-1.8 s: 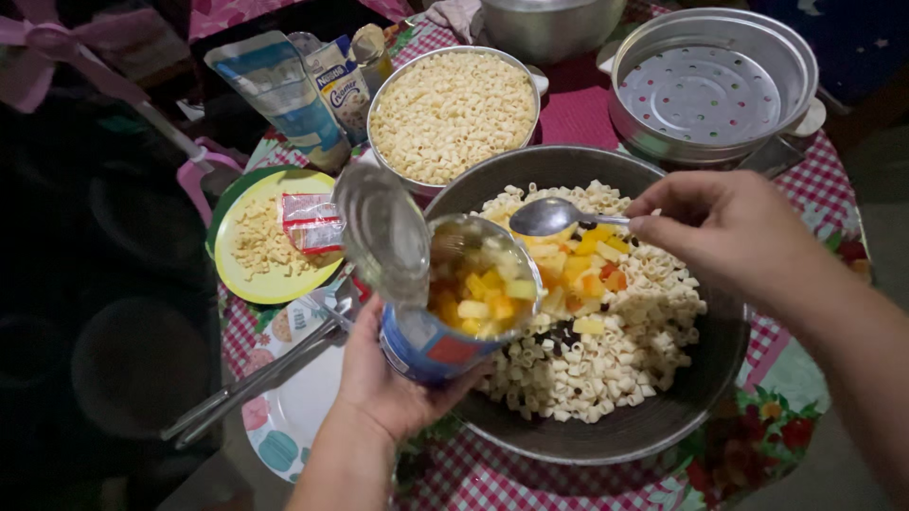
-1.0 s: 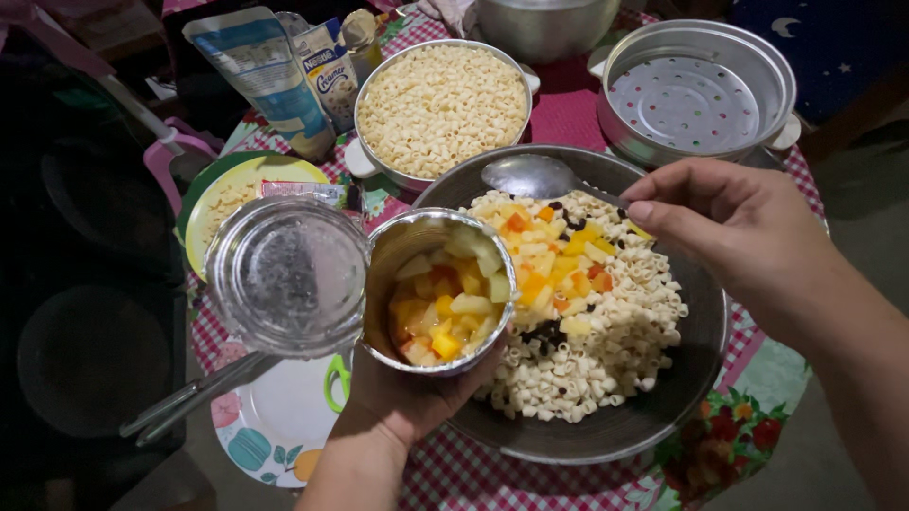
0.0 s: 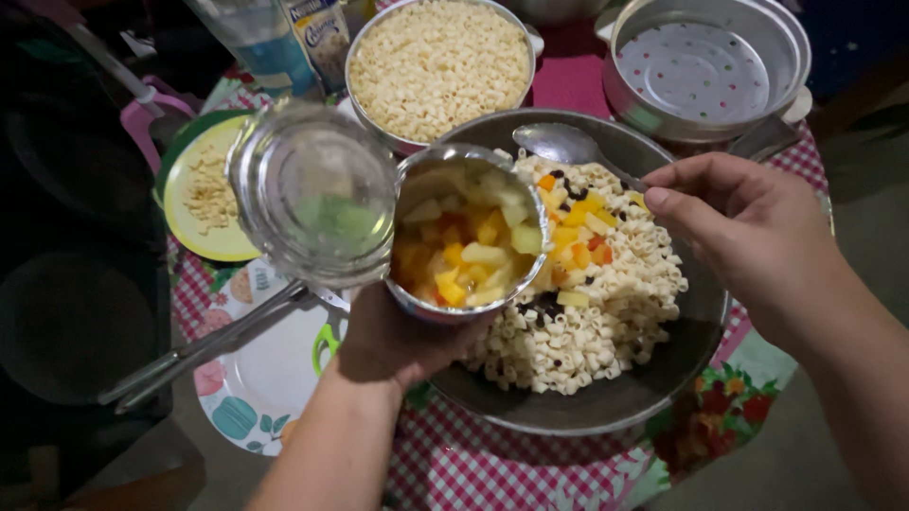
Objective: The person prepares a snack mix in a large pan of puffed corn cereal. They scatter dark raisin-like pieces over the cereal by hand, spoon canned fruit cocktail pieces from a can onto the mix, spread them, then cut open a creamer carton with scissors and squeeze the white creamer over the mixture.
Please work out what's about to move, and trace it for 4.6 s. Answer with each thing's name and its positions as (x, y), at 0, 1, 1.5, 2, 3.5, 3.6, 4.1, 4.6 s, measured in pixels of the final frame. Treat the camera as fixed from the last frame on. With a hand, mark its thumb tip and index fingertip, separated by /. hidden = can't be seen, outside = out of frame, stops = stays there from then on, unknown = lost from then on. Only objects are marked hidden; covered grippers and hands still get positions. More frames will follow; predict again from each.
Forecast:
open fruit cocktail can: (466, 237) (479, 226) (499, 236) (489, 240) (268, 336) (272, 333) (293, 317) (268, 322)
metal spoon: (592, 156) (568, 148) (570, 109) (537, 100) (338, 224) (342, 223) (373, 255) (468, 169)
left hand: (401, 228)/(458, 209) (407, 215)/(472, 210) (417, 233)/(483, 217) (394, 233)/(469, 229) (278, 306)/(328, 296) (289, 305)/(329, 298) (313, 307)/(329, 287) (309, 358)/(342, 350)
right hand: (658, 198)/(647, 189) (617, 203)/(610, 214) (583, 177)/(603, 216) (551, 198)/(573, 216) (382, 297)/(391, 302) (385, 295)/(395, 299) (386, 293)/(404, 296) (487, 229)/(496, 221)

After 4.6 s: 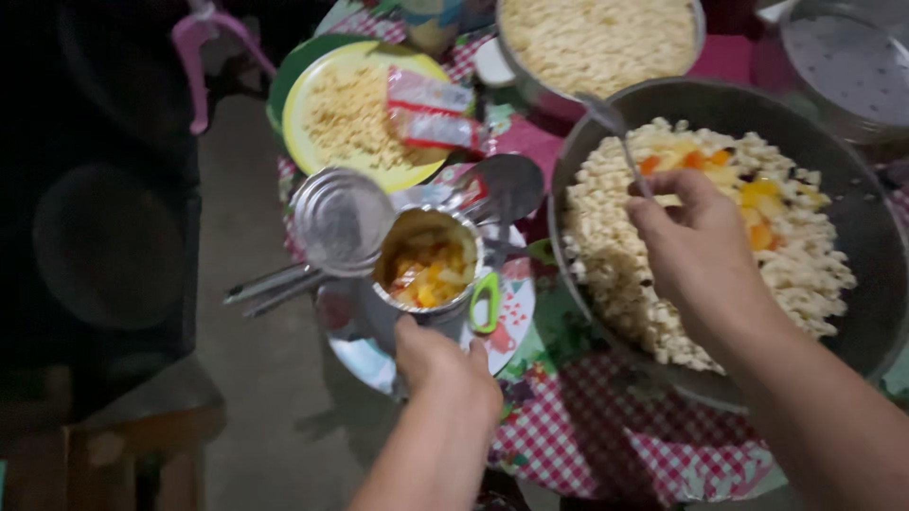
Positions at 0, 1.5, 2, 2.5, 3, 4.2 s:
metal spoon: (621, 138) (743, 180) (702, 207) (790, 166) (720, 231) (726, 189)
left hand: (399, 311)/(421, 307) (540, 253)/(530, 225) (527, 263)/(512, 238) (533, 257)/(517, 230) (556, 247)/(532, 220) (553, 263)/(544, 223)
right hand: (633, 203)/(633, 197) (838, 218)/(791, 207) (735, 226)/(712, 215) (856, 189)/(818, 172) (766, 248)/(728, 229) (807, 201)/(762, 184)

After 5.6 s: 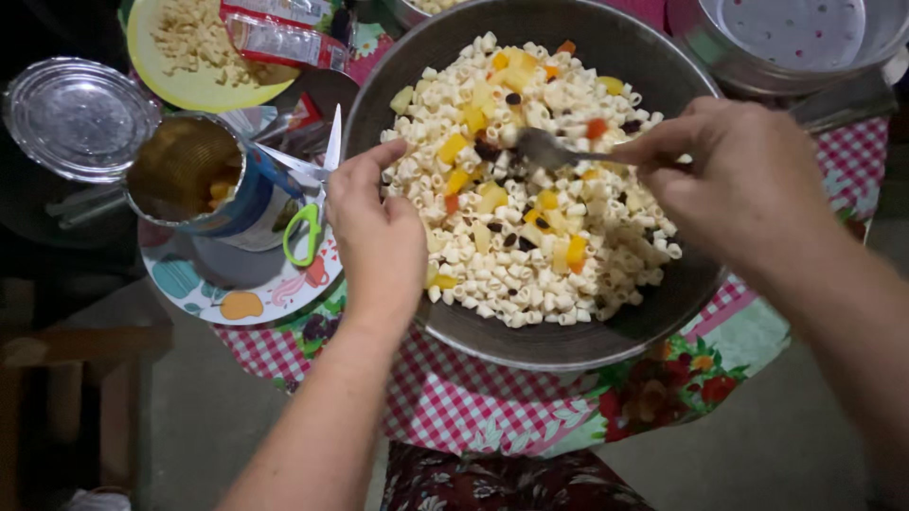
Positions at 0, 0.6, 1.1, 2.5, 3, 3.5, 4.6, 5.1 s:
metal spoon: (575, 153) (593, 150) (561, 278) (521, 68) (592, 150) (570, 242) (671, 103) (591, 194)
left hand: (390, 202)/(398, 150) (404, 214)/(406, 159) (408, 212)/(414, 162) (415, 213)/(423, 162) stops
right hand: (651, 178)/(627, 161) (673, 167)/(651, 153) (614, 272)/(600, 267) (600, 91)/(554, 73) (696, 157)/(657, 143) (613, 249)/(583, 224) (765, 150)/(729, 111) (637, 225)/(609, 195)

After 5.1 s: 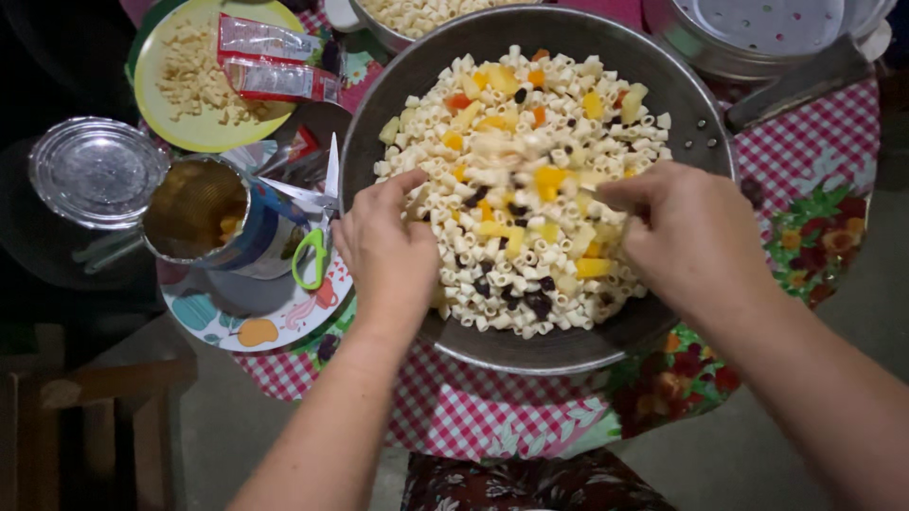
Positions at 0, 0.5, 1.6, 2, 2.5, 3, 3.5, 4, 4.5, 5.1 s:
metal spoon: (585, 193) (654, 213) (625, 212) (615, 236) (621, 240) (628, 244) (636, 248) stops
left hand: (414, 227)/(417, 181) (420, 226)/(425, 177) (445, 201)/(455, 150) (473, 206)/(488, 155) (445, 183)/(450, 125) (391, 154)/(409, 105) (328, 129)/(363, 93) (304, 110)/(342, 69) (249, 76)/(291, 31) (167, 25)/outside
right hand: (634, 219)/(604, 192) (691, 233)/(671, 213) (685, 252)/(651, 221) (669, 308)/(648, 258) (594, 189)/(583, 177) (526, 122)/(506, 129) (477, 135)/(464, 135) (478, 156)/(457, 144) (410, 121)/(395, 114) (346, 110)/(330, 94)

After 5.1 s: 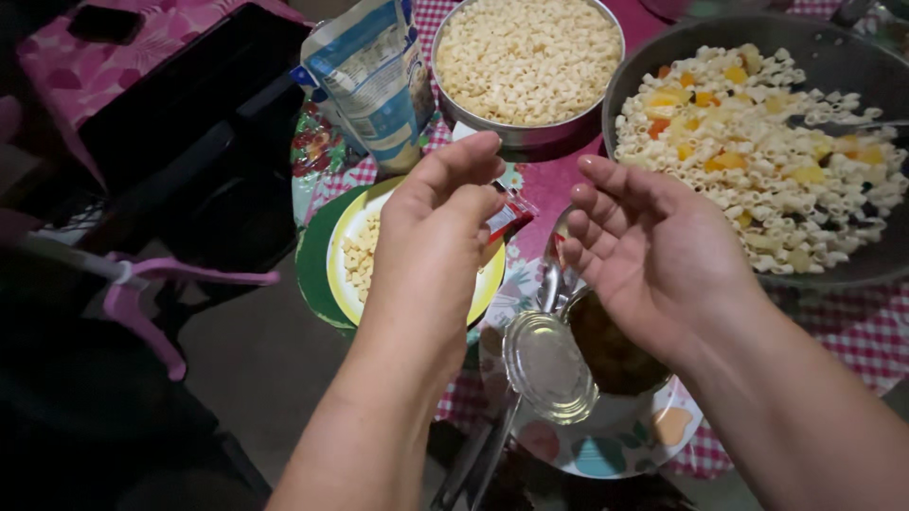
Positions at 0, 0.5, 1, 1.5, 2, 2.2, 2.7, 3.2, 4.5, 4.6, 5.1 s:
Nestle creamer carton: (315, 97) (315, 97) (315, 97) (315, 97) (315, 97) (315, 97) (315, 97) (372, 114) (216, 90) (249, 123) (372, 297)
left hand: (490, 196)/(494, 145) (472, 170)/(477, 114) (438, 178)/(463, 132) (407, 179)/(446, 139) (352, 183)/(385, 157) (348, 151)/(383, 127) (339, 108)/(356, 95) (382, 131)/(389, 101) (287, 48)/(304, 64) (320, 65)/(333, 83) (443, 181)/(466, 169)
right hand: (630, 168)/(592, 172) (600, 149)/(556, 150) (596, 166)/(562, 153) (536, 208)/(501, 191) (479, 207)/(456, 196) (444, 186)/(429, 174) (418, 163)/(407, 149) (416, 165)/(403, 149) (401, 124)/(389, 107) (402, 124)/(379, 103) (517, 215)/(496, 214)

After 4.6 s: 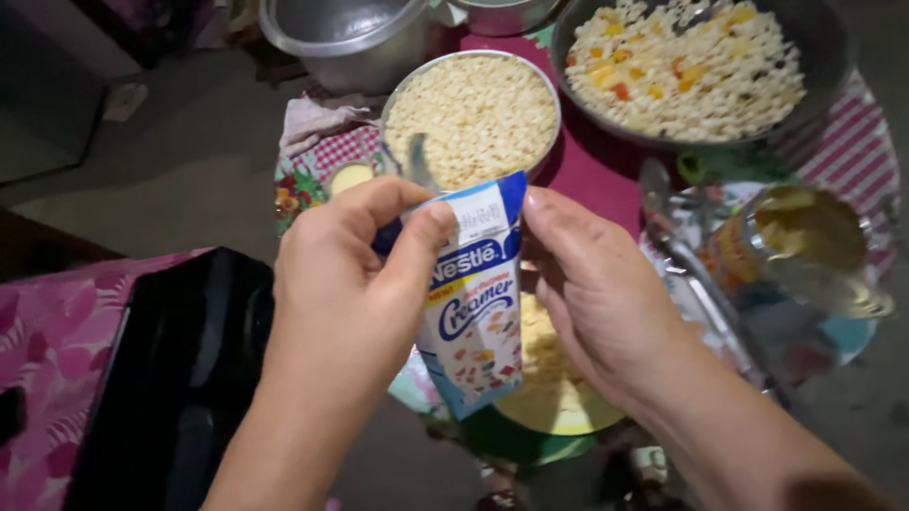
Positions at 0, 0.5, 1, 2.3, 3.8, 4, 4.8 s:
Nestle creamer carton: (469, 298) (728, 320) (765, 341) outside outside outside outside
left hand: (443, 210)/(440, 221) (653, 200)/(621, 187) (695, 212)/(681, 214) outside/(898, 96) (811, 153)/(779, 161) (804, 151)/(771, 161) (780, 148)/(765, 154)
right hand: (539, 199)/(488, 205) (705, 181)/(665, 201) (717, 182)/(679, 213) (844, 51)/(822, 96) (638, 176)/(631, 206) (624, 194)/(604, 215) (641, 239)/(607, 211)

